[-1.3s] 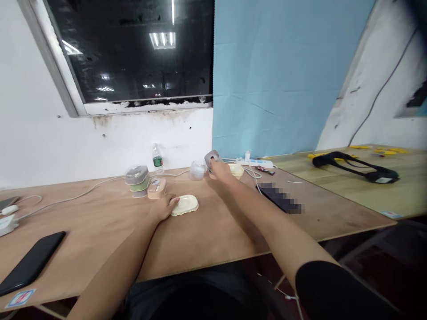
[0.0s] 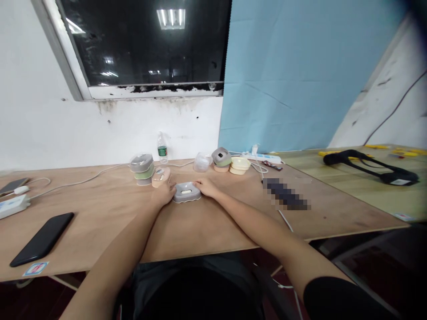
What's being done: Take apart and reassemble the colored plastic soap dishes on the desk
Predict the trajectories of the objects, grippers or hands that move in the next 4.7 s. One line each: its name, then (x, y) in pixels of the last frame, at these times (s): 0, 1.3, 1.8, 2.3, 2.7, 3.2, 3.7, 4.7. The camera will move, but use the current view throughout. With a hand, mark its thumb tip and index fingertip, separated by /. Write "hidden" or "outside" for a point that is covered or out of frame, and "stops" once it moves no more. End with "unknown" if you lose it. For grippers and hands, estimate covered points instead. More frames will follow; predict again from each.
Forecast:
gray soap dish insert: (187, 191) (186, 192) (186, 192) (186, 192) (186, 192) (186, 193) (188, 191) (163, 173)
clear soap dish lid: (202, 163) (200, 162) (188, 181) (186, 188) (185, 188) (186, 188) (187, 186) (163, 168)
left hand: (175, 187)/(176, 186) (177, 184)/(174, 181) (178, 181)/(177, 173) (177, 181)/(177, 188) (174, 181)/(174, 188) (177, 183)/(179, 182) (184, 201)/(181, 179) (167, 180)/(154, 169)
right hand: (194, 183)/(193, 186) (206, 166)/(211, 168) (197, 173)/(197, 180) (192, 180)/(195, 189) (190, 182)/(193, 186) (192, 183)/(192, 185) (195, 179)/(196, 184) (195, 184)/(196, 181)

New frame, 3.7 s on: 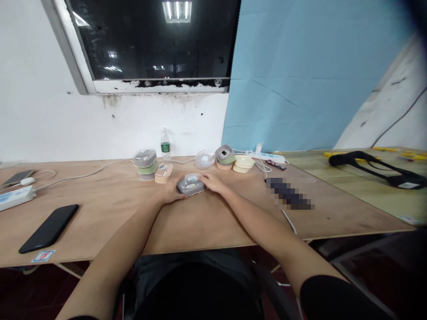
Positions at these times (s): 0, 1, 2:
gray soap dish insert: (191, 187) (166, 168) (163, 168)
clear soap dish lid: (190, 182) (166, 164) (163, 163)
left hand: (187, 197)/(184, 175) (170, 175)/(157, 164) (188, 190)/(189, 186)
right hand: (198, 175)/(199, 181) (197, 180)/(199, 178) (241, 166)/(243, 162)

